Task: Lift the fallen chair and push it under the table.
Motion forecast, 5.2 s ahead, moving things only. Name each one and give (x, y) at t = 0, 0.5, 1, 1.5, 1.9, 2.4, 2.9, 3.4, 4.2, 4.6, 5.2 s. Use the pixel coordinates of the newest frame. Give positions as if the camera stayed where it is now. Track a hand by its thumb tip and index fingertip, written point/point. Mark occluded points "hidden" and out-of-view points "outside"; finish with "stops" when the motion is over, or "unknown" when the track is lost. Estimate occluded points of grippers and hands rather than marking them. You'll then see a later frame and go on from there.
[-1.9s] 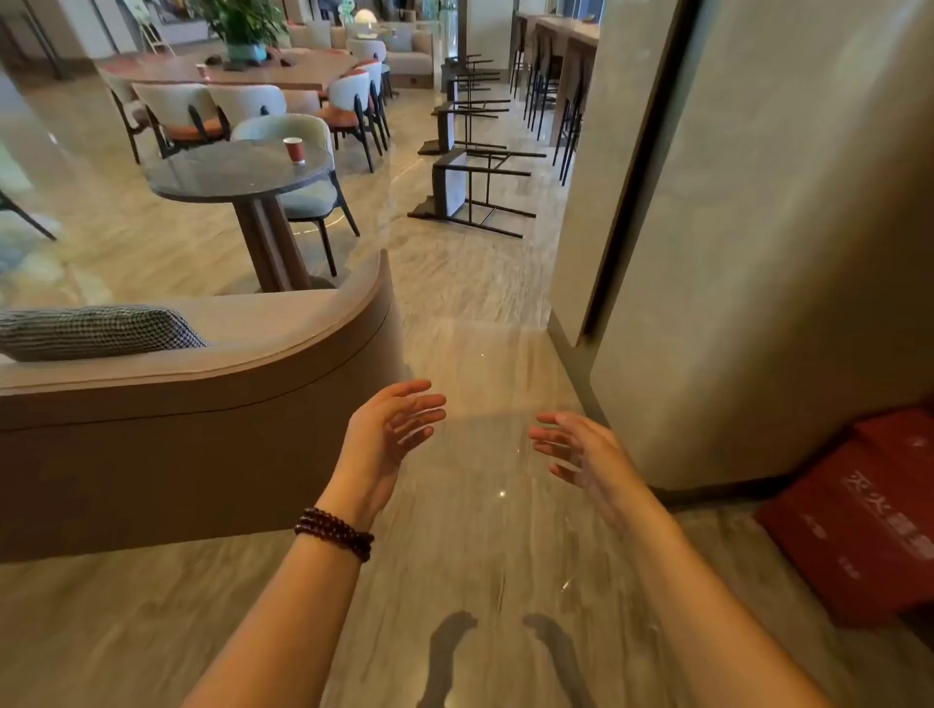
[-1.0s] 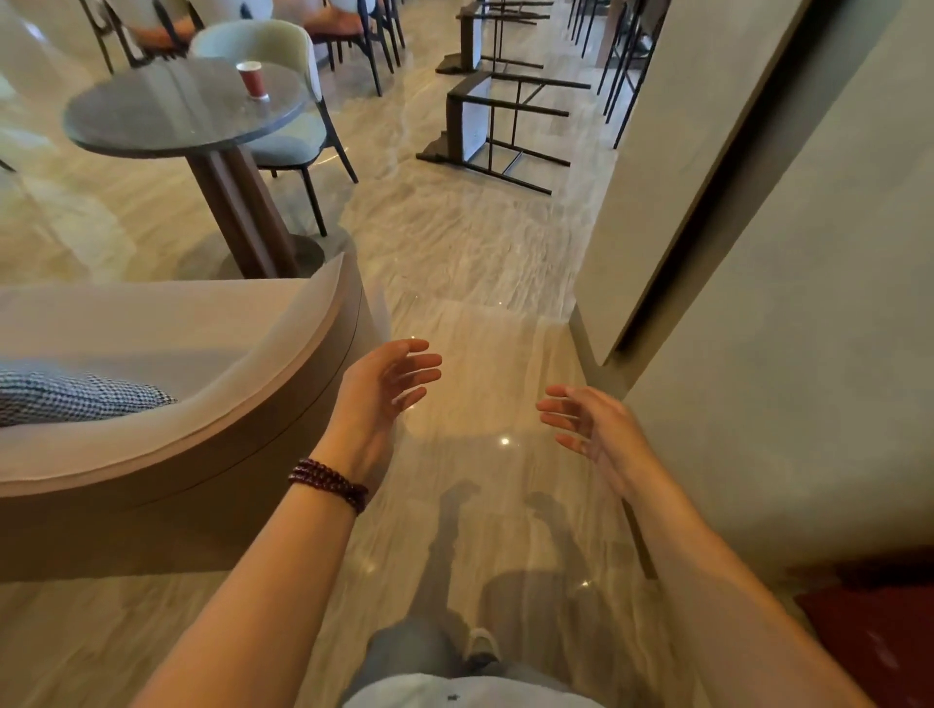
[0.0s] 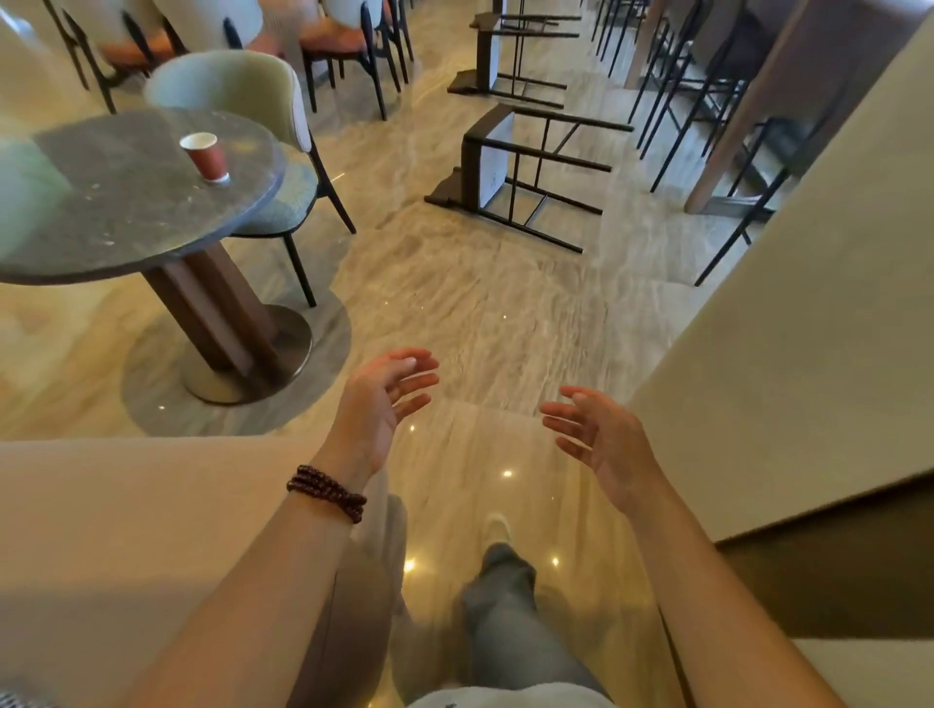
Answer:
left hand: (415, 361)/(430, 352) (450, 183)/(460, 176) (411, 112)/(417, 108) (394, 54)/(401, 50) (403, 29)/(409, 25) (387, 6)/(393, 3) outside outside outside outside (432, 125)/(433, 128)
right hand: (574, 394)/(557, 388) (561, 222)/(548, 223) (505, 140)/(495, 142) (472, 86)/(464, 90) (466, 55)/(458, 59) (445, 28)/(440, 32) (419, 9)/(416, 10) (430, 7)/(428, 10) outside (419, 4)/(422, 5) (423, 145)/(423, 143)

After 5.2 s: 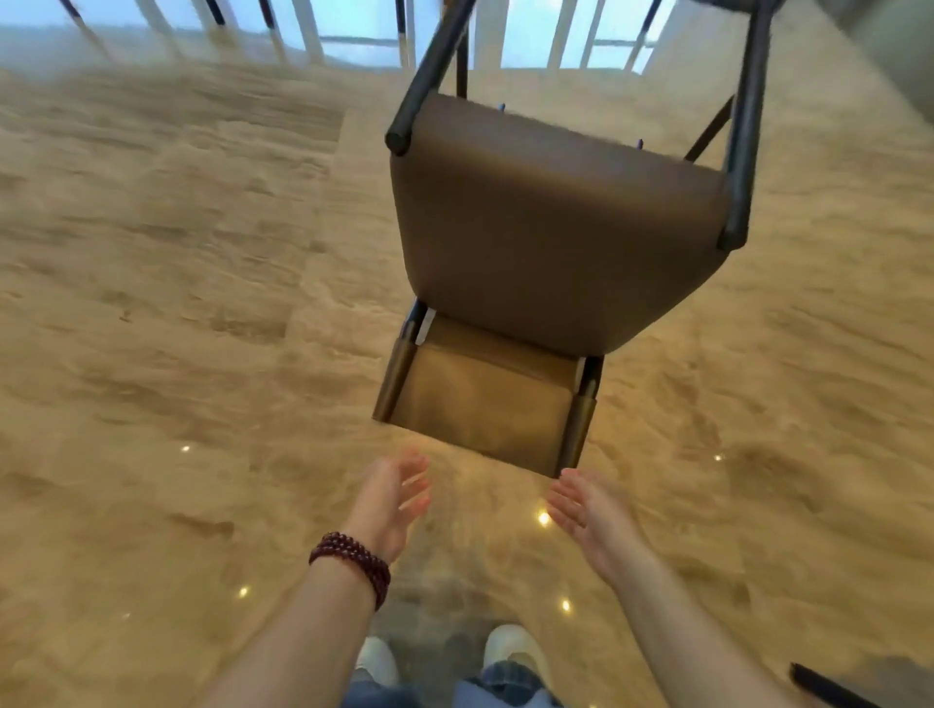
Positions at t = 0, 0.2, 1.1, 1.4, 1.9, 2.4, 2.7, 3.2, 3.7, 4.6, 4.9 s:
brown bar chair with black legs: (547, 226) (547, 226) (547, 226) (555, 222) (627, 63) outside outside outside outside outside outside
left hand: (420, 460)/(428, 455) (408, 440)/(412, 436) (451, 436)/(452, 429) (449, 435)/(449, 429) (457, 389)/(469, 364) outside outside outside outside outside outside
right hand: (563, 480)/(558, 478) (561, 474)/(560, 476) (549, 462)/(564, 462) (561, 459)/(563, 463) (641, 430)/(643, 437) outside outside outside outside outside outside

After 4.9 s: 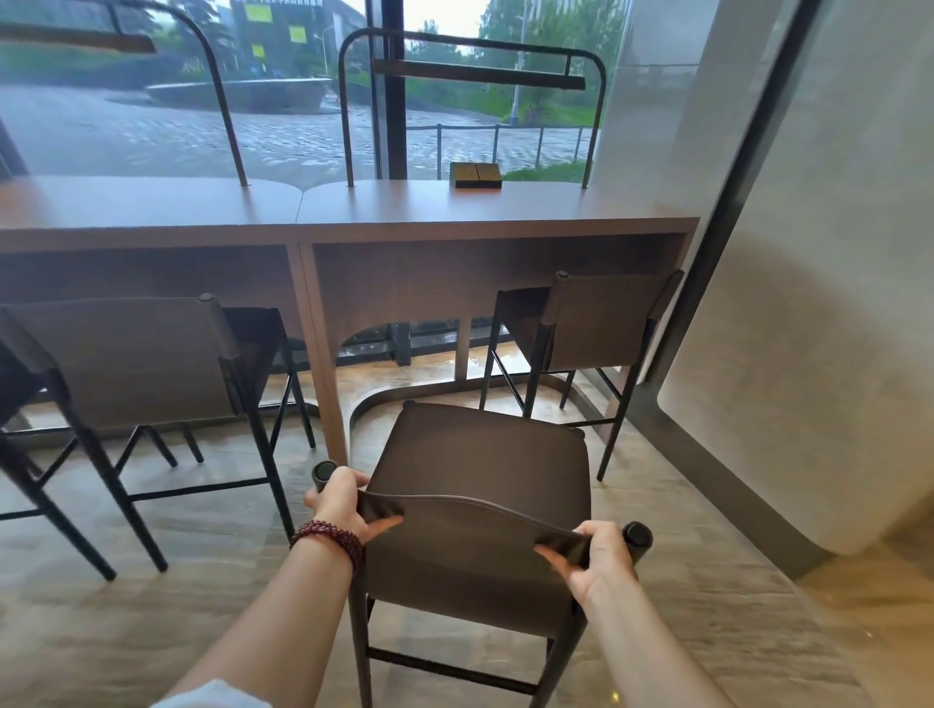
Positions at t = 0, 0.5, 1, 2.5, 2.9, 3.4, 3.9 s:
brown bar chair with black legs: (482, 474) (468, 456) (412, 392) (425, 323) (427, 308) (425, 303) (411, 300)
left hand: (369, 491)/(342, 480) (365, 479)/(341, 453) (335, 418)/(305, 405) (384, 340)/(359, 334) (405, 323)/(375, 322) (392, 306)/(375, 320) (328, 306)/(331, 312)
right hand: (570, 539)/(590, 533) (563, 518)/(596, 514) (501, 418)/(520, 411) (505, 341)/(518, 338) (510, 315)/(520, 311) (503, 294)/(503, 304) (408, 302)/(416, 320)

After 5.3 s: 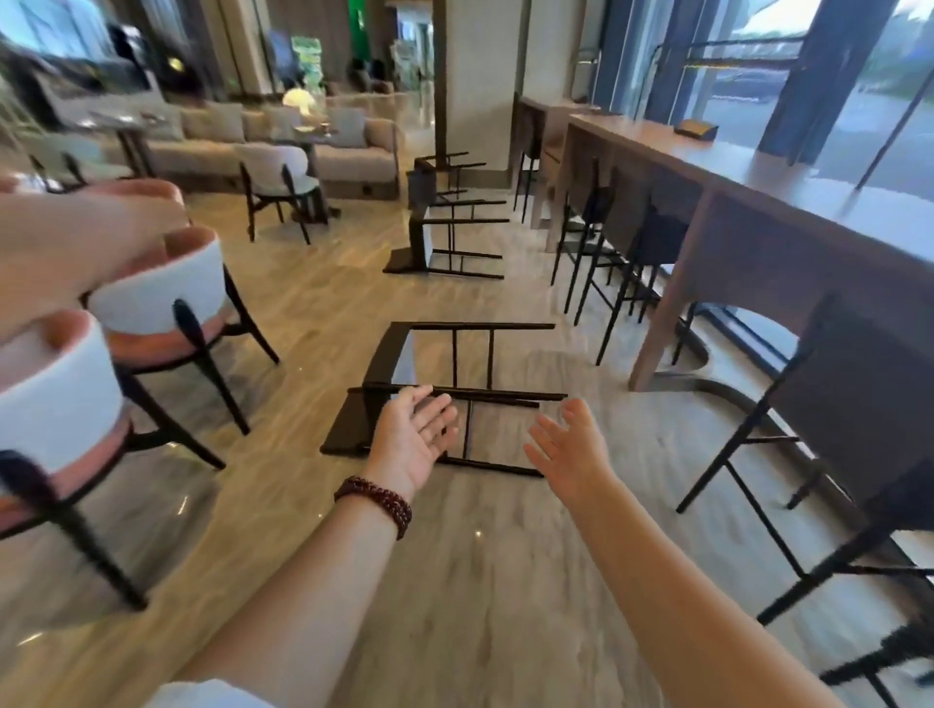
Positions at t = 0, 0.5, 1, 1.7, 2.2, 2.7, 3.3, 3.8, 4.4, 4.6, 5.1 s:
brown bar chair with black legs: (388, 372) (388, 372) (388, 372) (388, 372) (388, 372) (388, 372) (388, 372) (389, 381) (392, 373) (395, 366) (418, 331)
left hand: (431, 391)/(439, 389) (298, 318)/(310, 312) (250, 262)/(262, 258) (263, 237)/(271, 235) (277, 286)/(284, 284) (312, 371)/(318, 372) (324, 416)/(327, 417) (326, 417)/(330, 421) (329, 412)/(328, 412) (332, 396)/(328, 397) (347, 341)/(342, 341)
right hand: (561, 401)/(552, 406) (406, 311)/(408, 316) (334, 262)/(334, 266) (314, 239)/(317, 244) (299, 287)/(307, 287) (314, 376)/(319, 371) (323, 431)/(325, 423) (323, 443)/(323, 429) (328, 440)/(323, 424) (328, 424)/(323, 410) (336, 368)/(337, 356)

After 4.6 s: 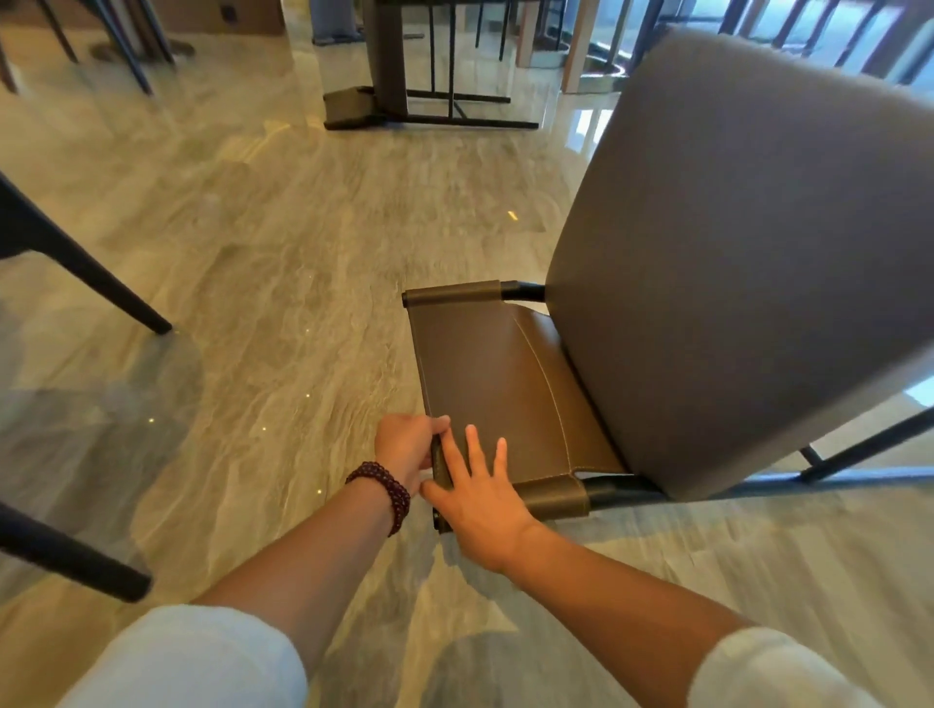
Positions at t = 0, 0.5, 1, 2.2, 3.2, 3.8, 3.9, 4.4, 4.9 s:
brown bar chair with black legs: (722, 270) outside outside outside outside outside outside outside outside
left hand: (449, 419)/(444, 427) (552, 180)/(552, 179) outside outside outside outside outside outside outside
right hand: (465, 519)/(423, 474) (557, 313)/(531, 258) outside unknown

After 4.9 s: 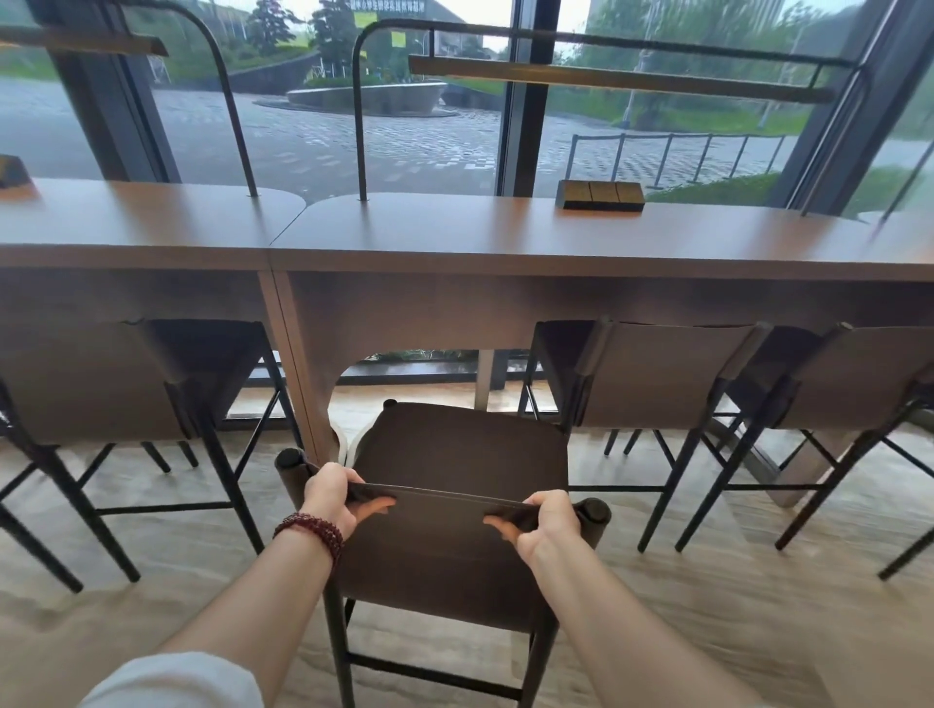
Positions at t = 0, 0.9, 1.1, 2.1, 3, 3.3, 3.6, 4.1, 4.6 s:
brown bar chair with black legs: (460, 467) (441, 380) (439, 372) (437, 367) (428, 374) (428, 374) (428, 374) (428, 374) hidden
left hand: (358, 486)/(360, 474) (371, 317)/(373, 318) (377, 307)/(375, 308) (384, 321)/(379, 319) (385, 327)/(380, 337) (365, 337)/(367, 344) (284, 392)/(297, 377) outside unknown
right hand: (518, 512)/(523, 499) (491, 307)/(502, 325) (484, 299)/(485, 302) (479, 315)/(483, 318) (481, 316)/(490, 329) (449, 322)/(459, 331) (383, 365)/(378, 366) outside unknown

